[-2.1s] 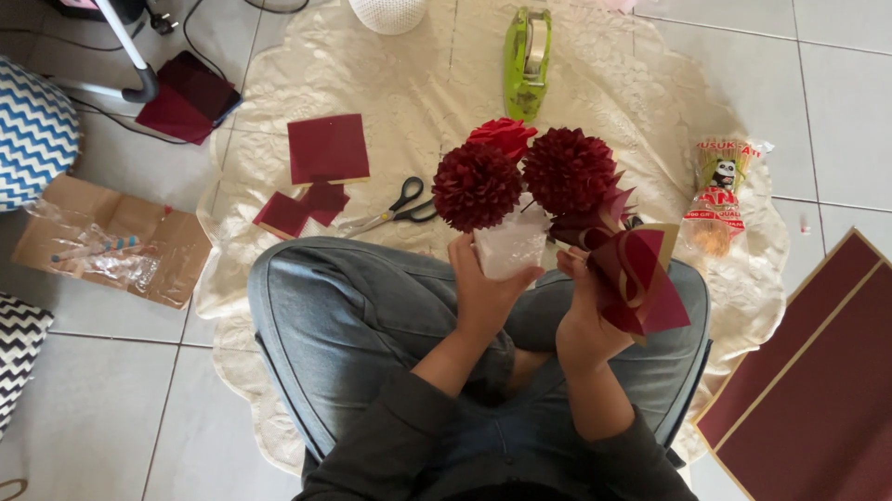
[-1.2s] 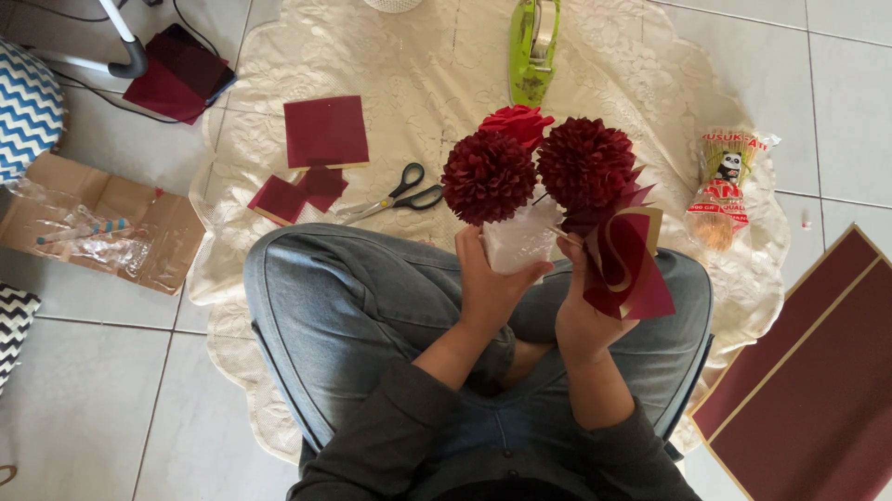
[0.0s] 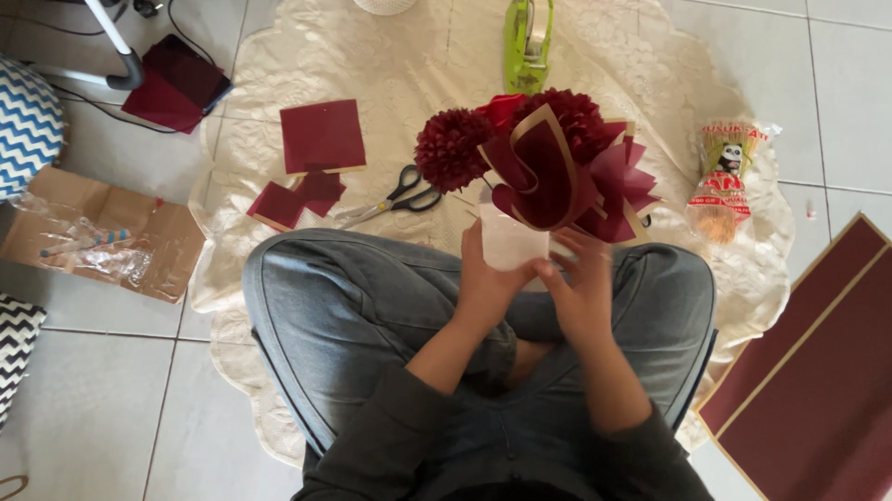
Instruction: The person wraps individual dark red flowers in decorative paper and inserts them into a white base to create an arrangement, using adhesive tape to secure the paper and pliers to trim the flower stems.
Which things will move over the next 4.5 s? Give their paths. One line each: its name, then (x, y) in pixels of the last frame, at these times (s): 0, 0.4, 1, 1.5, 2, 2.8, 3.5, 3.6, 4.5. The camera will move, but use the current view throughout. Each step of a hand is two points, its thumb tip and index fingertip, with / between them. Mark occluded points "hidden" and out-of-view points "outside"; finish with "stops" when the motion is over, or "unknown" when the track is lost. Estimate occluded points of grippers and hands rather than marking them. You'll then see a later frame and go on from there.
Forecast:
red flower arrangement on white foam base: (527, 181) (547, 193) (552, 199) (553, 201) (558, 196) (564, 197) (557, 200) (562, 197) (566, 195)
ruffled maroon paper cone on a skewer: (539, 170) (552, 157) (527, 155) (525, 171) (564, 205) (576, 244) (553, 249) (558, 255) (550, 258)
left hand: (554, 271)/(506, 210) (555, 227)/(528, 188) (540, 206)/(541, 196) (548, 212)/(539, 231) (553, 220)/(543, 257) (555, 237)/(570, 248) (551, 244)/(560, 251) (545, 242)/(561, 249) (569, 260)/(563, 264)
right hand: (536, 260)/(561, 232) (546, 247)/(561, 214) (546, 257)/(567, 228) (548, 262)/(567, 236) (553, 272)/(575, 261) (555, 266)/(570, 259) (598, 301)/(603, 291) (596, 301)/(600, 289) (601, 297)/(594, 283)

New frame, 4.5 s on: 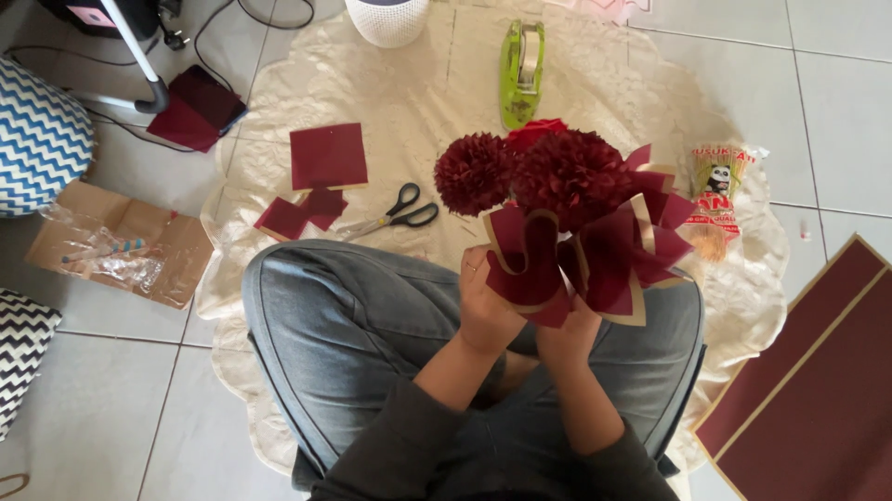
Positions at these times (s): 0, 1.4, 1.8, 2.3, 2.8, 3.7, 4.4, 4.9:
red flower arrangement on white foam base: (557, 213) (571, 187) (588, 200) (585, 194) (530, 217) (515, 215) (506, 219) (539, 205)
ruffled maroon paper cone on a skewer: (527, 262) (515, 229) (530, 241) (543, 228) (560, 256) (515, 227) (497, 226) (504, 211)
left hand: (544, 263)/(539, 267) (553, 307)/(556, 288) (520, 291)/(515, 273) (499, 275)/(502, 253) (461, 250)/(442, 227) (530, 272)/(480, 232) (497, 244)/(486, 231) (519, 267)/(510, 236)
right hand: (592, 312)/(586, 299) (598, 304)/(579, 290) (599, 289)/(576, 274) (554, 234)/(534, 222) (514, 267)/(523, 245) (497, 267)/(516, 223) (487, 269)/(510, 239) (502, 253)/(549, 230)

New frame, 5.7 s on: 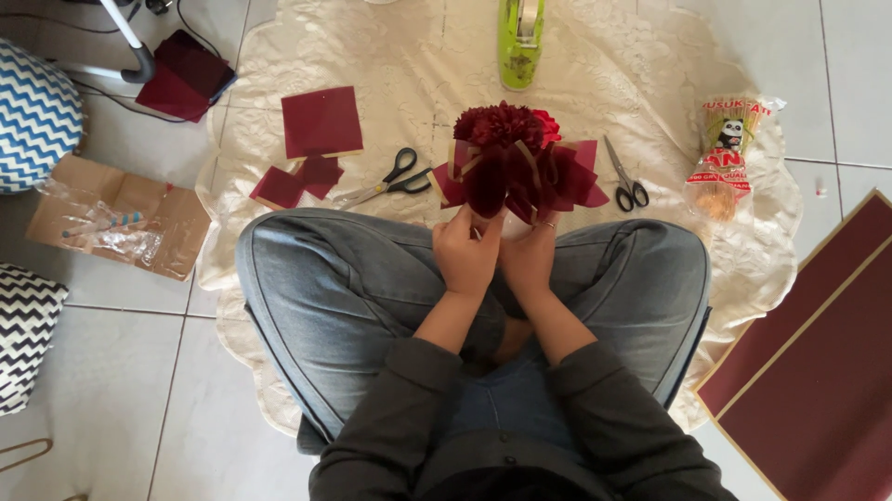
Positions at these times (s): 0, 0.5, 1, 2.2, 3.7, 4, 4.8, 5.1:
red flower arrangement on white foam base: (516, 167) (515, 166) (538, 164) (568, 157) (514, 47) (497, 42) (521, 64) (581, 55)
ruffled maroon paper cone on a skewer: (481, 181) (480, 180) (492, 183) (512, 174) hidden hidden hidden hidden
left hand: (506, 209)/(491, 226) (501, 201)/(493, 212) (525, 205)/(508, 200) (568, 257)/(567, 223) (501, 88)/(518, 72) (493, 71)/(503, 47) (485, 72)/(492, 60) (450, 74)/(455, 63)
right hand: (481, 211)/(532, 190) (491, 215)/(530, 190) (502, 220)/(538, 193) (578, 288)/(599, 257) (498, 132)/(507, 108) (500, 129)/(499, 108) (520, 129)/(535, 102) (552, 105)/(576, 103)

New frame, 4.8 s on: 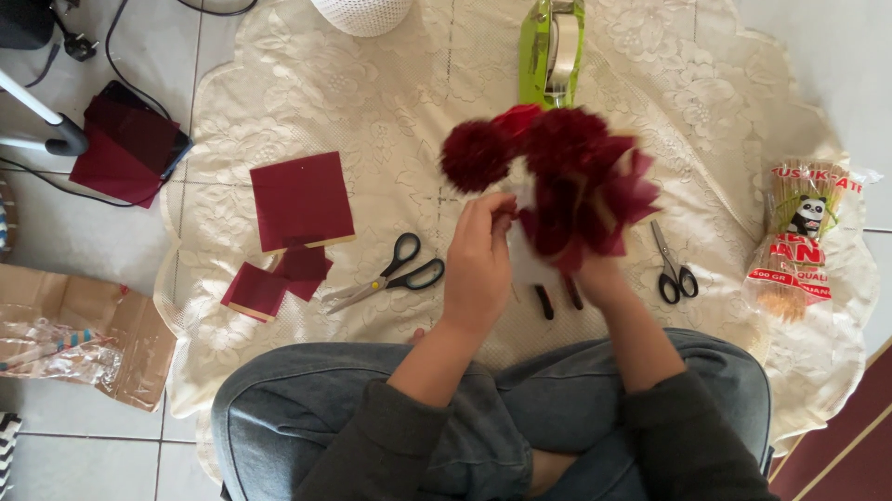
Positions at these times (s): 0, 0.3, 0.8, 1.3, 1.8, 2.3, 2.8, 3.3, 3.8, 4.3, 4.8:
red flower arrangement on white foam base: (549, 185) (627, 160) (635, 147) (650, 162) (660, 151) stops
large maroon paper square with gold edge: (302, 202) (302, 202) (302, 202) (302, 202) (302, 202) (302, 202) (302, 202) (302, 202) (302, 202) (318, 162) (523, 174)
small maroon paper scrap with gold edge: (255, 292) (255, 292) (255, 292) (255, 292) (255, 292) hidden hidden hidden (315, 297) stops
left hand: (503, 215)/(513, 201) (456, 217)/(463, 196) (311, 243)/(281, 228) (374, 232)/(343, 207) (386, 234)/(353, 208) (315, 241)/(286, 215) (286, 267)/(254, 247) (274, 262)/(255, 251) (299, 272)/(272, 254) (301, 188)/(285, 187) (562, 237)/(554, 244)
right hand: (544, 244)/(562, 200) (583, 205)/(611, 187) (606, 196)/(617, 172) (607, 200)/(621, 169) (609, 183)/(644, 164) (621, 191)/(651, 186) (629, 218)/(663, 218) (649, 226)/(694, 225) (637, 216)/(669, 210) (632, 212)/(667, 204) (573, 222)/(567, 190)

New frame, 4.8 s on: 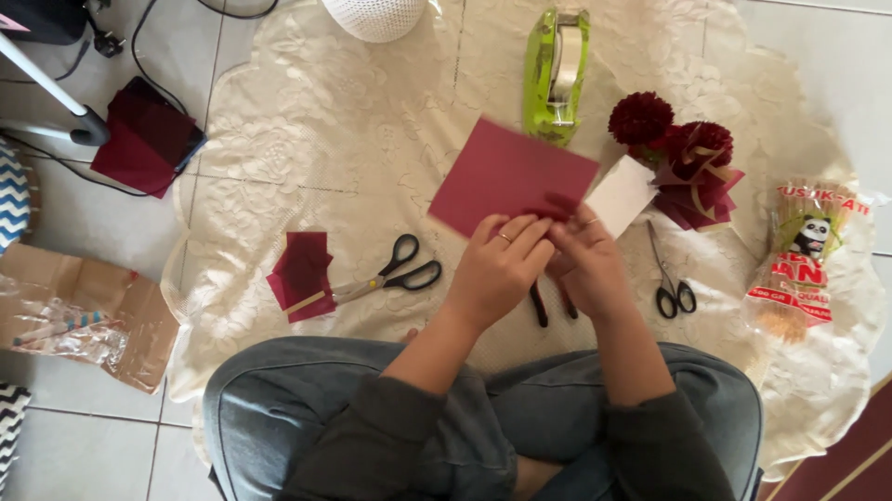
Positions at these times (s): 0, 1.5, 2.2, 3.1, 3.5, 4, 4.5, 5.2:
large maroon paper square with gold edge: (511, 181) (568, 212) (555, 226) (547, 221) (526, 203) (573, 206) (566, 205) (545, 202)
left hand: (545, 244)/(537, 251) (544, 257)/(534, 189) (538, 233)/(519, 182) (530, 226)/(514, 200) (521, 216)/(496, 203) (525, 220)/(499, 209) (528, 226)/(486, 202) (533, 222)/(505, 211)
right hand: (560, 230)/(556, 198) (571, 225)/(584, 199) (554, 245)/(578, 207) (591, 235)/(575, 208) (536, 237)/(536, 219) (547, 226)/(563, 203) (563, 228)/(572, 222) (557, 229)/(562, 225)

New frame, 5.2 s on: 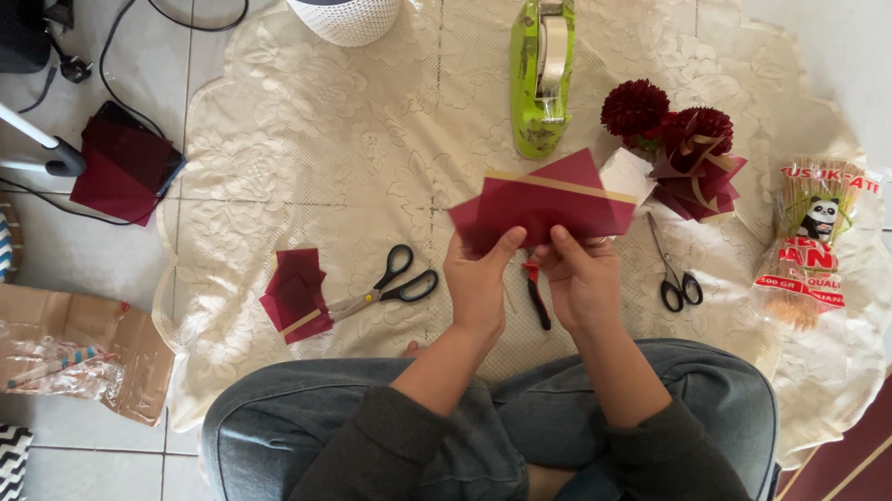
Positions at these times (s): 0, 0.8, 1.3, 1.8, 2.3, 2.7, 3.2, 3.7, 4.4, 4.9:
large maroon paper square with gold edge: (544, 203) (547, 208) (561, 202) (551, 206) (563, 215) (551, 204) (548, 201) (550, 200) (533, 208) (513, 204)
left hand: (532, 225)/(502, 214) (535, 231)/(503, 208) (524, 230)/(511, 205) (533, 236)/(511, 216) (542, 254)/(534, 231) (525, 225)/(508, 221) (529, 228)/(510, 226) (528, 226)/(509, 229) (534, 230)/(516, 233) (523, 222)/(505, 227)
right hand: (557, 229)/(562, 224) (546, 237)/(550, 224) (562, 235)/(565, 220) (546, 238)/(554, 222) (561, 250)/(562, 232) (544, 246)/(554, 240) (555, 233)/(573, 239) (558, 236)/(573, 237) (557, 237)/(568, 240) (541, 245)/(550, 231)

